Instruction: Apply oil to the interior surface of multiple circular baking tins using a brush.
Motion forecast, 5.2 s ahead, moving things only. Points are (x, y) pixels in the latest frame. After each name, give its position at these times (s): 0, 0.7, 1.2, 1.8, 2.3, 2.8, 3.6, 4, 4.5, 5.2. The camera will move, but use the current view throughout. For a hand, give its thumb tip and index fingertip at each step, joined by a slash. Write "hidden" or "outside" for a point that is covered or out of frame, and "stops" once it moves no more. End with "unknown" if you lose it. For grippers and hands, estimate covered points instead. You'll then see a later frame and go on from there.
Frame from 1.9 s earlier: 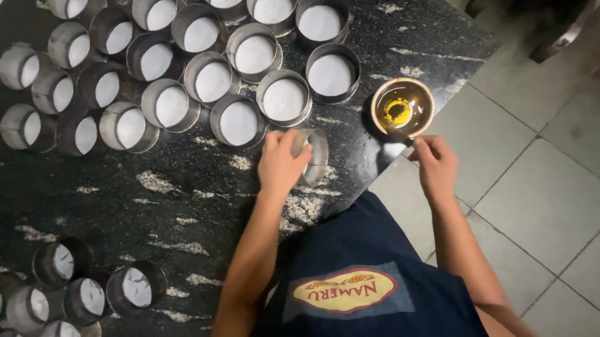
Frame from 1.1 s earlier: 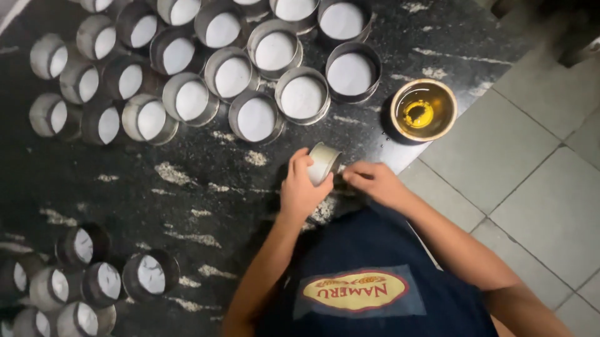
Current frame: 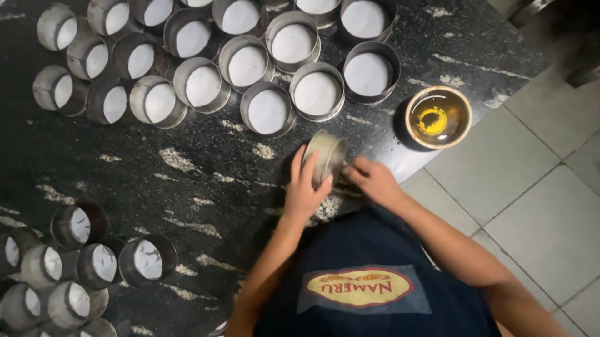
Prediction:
basting brush: (344, 168) (335, 180) (350, 183) (387, 149) (445, 130) (433, 134) (401, 139) (357, 168) (346, 174) (350, 169)
silver round baking tin: (324, 158) (317, 174) (265, 203) (135, 249) (140, 256) stops
dark grey round baking tin: (267, 110) (267, 110) (267, 110) (267, 110) (267, 110) (268, 107) (337, 152) (353, 147) (338, 160) (336, 163)
dark round baking tin: (147, 259) (147, 259) (147, 259) (113, 298) hidden hidden (122, 303) stops
left hand: (330, 178)/(317, 154) (323, 191)/(304, 170) (243, 211)/(238, 207) (149, 246)/(125, 260) (301, 230)/(313, 235) (265, 126)/(268, 137) (326, 141)/(310, 121) (360, 145)/(353, 124) (346, 157)/(330, 136) (339, 164)/(330, 140)
right hand: (351, 167)/(352, 164) (338, 179)/(339, 186) (376, 175)/(372, 177) (406, 149)/(404, 154) (464, 139)/(462, 140) (446, 143)/(444, 144) (430, 142)/(426, 145) (367, 164)/(366, 168) (352, 176)/(354, 177) (355, 173)/(352, 178)

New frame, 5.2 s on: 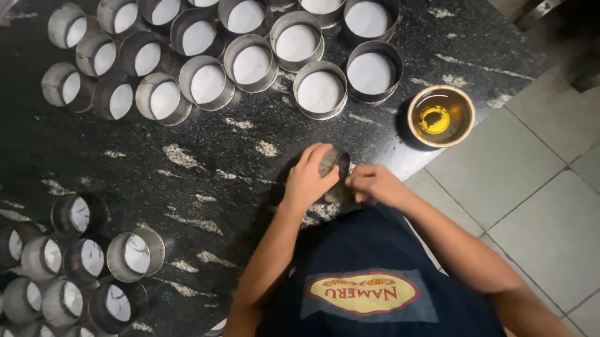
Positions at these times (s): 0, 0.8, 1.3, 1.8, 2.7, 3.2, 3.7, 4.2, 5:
basting brush: (348, 175) (350, 170) (355, 185) (388, 183) (451, 152) (440, 144) (446, 140) (455, 136) (433, 150)
dark grey round baking tin: (333, 168) (328, 171) (320, 186) (213, 249) (131, 246) stops
silver round baking tin: (320, 90) (320, 90) (320, 90) (320, 90) (320, 90) (327, 98) (318, 161) (337, 157) (352, 150)
left hand: (336, 170)/(327, 146) (337, 183)/(316, 166) (330, 201)/(312, 175) (202, 258)/(203, 261) (183, 234)/(186, 227) (320, 121)/(321, 135) (291, 179)/(291, 190) (316, 160)/(299, 154) (353, 142)/(337, 128)
right hand: (352, 180)/(349, 184) (355, 176)/(358, 173) (360, 185)/(363, 197) (411, 179)/(413, 186) (475, 163)/(470, 165) (452, 159)/(452, 158) (460, 154)/(457, 154) (475, 155)/(471, 154) (451, 156)/(447, 157)

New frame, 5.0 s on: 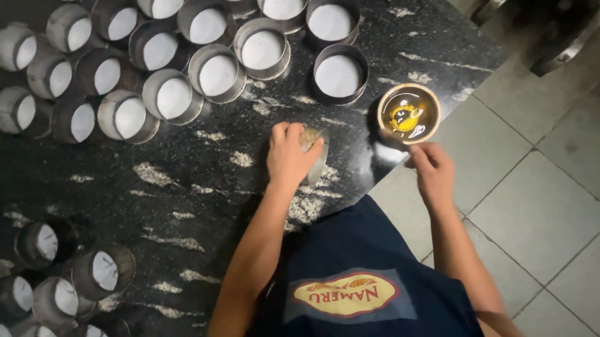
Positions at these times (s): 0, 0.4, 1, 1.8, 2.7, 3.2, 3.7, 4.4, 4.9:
basting brush: (397, 145) (326, 173) (321, 189) (320, 169) (307, 178) (346, 180) (403, 130) (407, 140) (410, 134)
silver round baking tin: (312, 154) (317, 156) (306, 174) (287, 170) (270, 191) (186, 256) (106, 294) (110, 296) (110, 296)
dark round baking tin: (340, 74) (340, 74) (340, 74) (340, 74) (340, 74) (340, 74) (340, 74) (334, 90) (305, 146)
left hand: (319, 143)/(302, 130) (326, 145)/(313, 123) (319, 165)/(305, 144) (302, 179)/(285, 155) (290, 185)/(271, 167) (188, 268)/(188, 271) (147, 272)/(142, 276) (321, 106)/(320, 119) (284, 150)/(274, 160)
right hand: (414, 150)/(411, 151) (334, 166)/(333, 167) (327, 184)/(326, 187) (323, 173)/(329, 177) (314, 181)/(319, 185) (367, 171)/(367, 178) (422, 140)/(417, 143) (420, 147)/(418, 149) (427, 147)/(424, 147)

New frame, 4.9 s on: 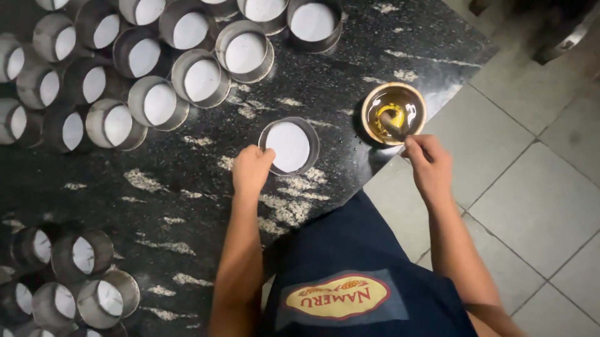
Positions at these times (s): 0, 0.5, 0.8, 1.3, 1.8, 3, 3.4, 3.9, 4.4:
basting brush: (394, 129) (347, 148) (320, 173) (317, 173) (305, 168) (290, 200) (315, 187) (377, 140) (408, 125)
dark round baking tin: (289, 146) (308, 148) (311, 154) (299, 166) (283, 169) (253, 198) (175, 270) (165, 277) (165, 277)
silver round baking tin: (201, 79) (201, 79) (201, 79) (201, 79) (201, 79) (201, 79) (201, 79) (201, 79) (226, 98)
left hand: (270, 151)/(261, 161) (312, 140)/(298, 120) (317, 148)/(308, 127) (305, 169)/(288, 147) (292, 173)/(268, 155) (258, 209)/(235, 206) (162, 278)/(158, 279) (196, 161)/(197, 160) (223, 120)/(234, 129)
right hand: (411, 142)/(409, 142) (369, 152)/(368, 152) (330, 166)/(329, 170) (321, 175)/(324, 175) (310, 177)/(312, 175) (297, 190)/(302, 197) (338, 169)/(336, 173) (399, 144)/(395, 144) (427, 137)/(425, 138)

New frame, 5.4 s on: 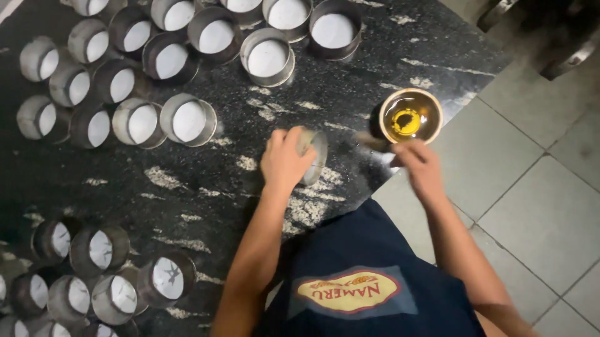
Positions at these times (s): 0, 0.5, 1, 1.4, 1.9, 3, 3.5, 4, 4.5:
basting brush: (377, 143) (334, 162) (321, 173) (320, 172) (319, 179) (336, 189) (355, 165) (415, 125) (415, 119)
silver round baking tin: (312, 155) (314, 154) (298, 167) (295, 178) (292, 177) (243, 223) (145, 266) (146, 257) (146, 257)
silver round baking tin: (187, 120) (187, 120) (187, 120) (187, 120) (187, 120) (187, 120) (187, 120) (197, 117) (262, 156)
left hand: (310, 149)/(300, 130) (318, 164)/(306, 138) (310, 169)/(294, 142) (307, 174)/(289, 152) (309, 183)/(289, 165) (238, 222)/(230, 213) (137, 268)/(112, 281) (191, 132)/(210, 141) (250, 176)/(256, 186)
right hand: (401, 148)/(397, 149) (336, 165)/(336, 161) (321, 178)/(325, 184) (319, 183)/(326, 184) (322, 180)/(328, 182) (356, 176)/(355, 184) (379, 155)/(379, 164) (431, 133)/(430, 135) (431, 132)/(428, 134)

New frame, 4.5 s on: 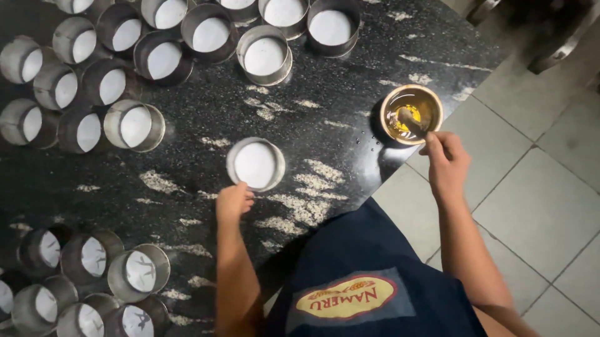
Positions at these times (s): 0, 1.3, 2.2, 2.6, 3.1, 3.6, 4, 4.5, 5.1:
basting brush: (412, 124) (326, 175) (327, 170) (326, 193) (325, 173) (327, 200) (346, 184) (386, 150) (415, 129)
silver round baking tin: (255, 165) (310, 173) (307, 170) (312, 179) (309, 175) (300, 188) (205, 236) (167, 287) (167, 287)
pale silver round baking tin: (134, 125) (134, 125) (134, 125) (134, 125) (134, 125) (134, 125) (134, 125) (134, 125) (209, 154)
left hand: (244, 183)/(250, 193) (316, 170)/(303, 150) (309, 178)/(292, 153) (316, 176)/(303, 156) (317, 181)/(299, 161) (280, 194)/(272, 182) (181, 251)/(155, 250) (148, 212)/(119, 207) (203, 174)/(197, 174)
right hand: (428, 137)/(426, 139) (331, 179)/(334, 176) (329, 176)/(337, 179) (329, 189)/(335, 190) (331, 182)/(334, 182) (342, 184)/(346, 195) (365, 173)/(364, 179) (408, 151)/(405, 152) (434, 146)/(430, 140)

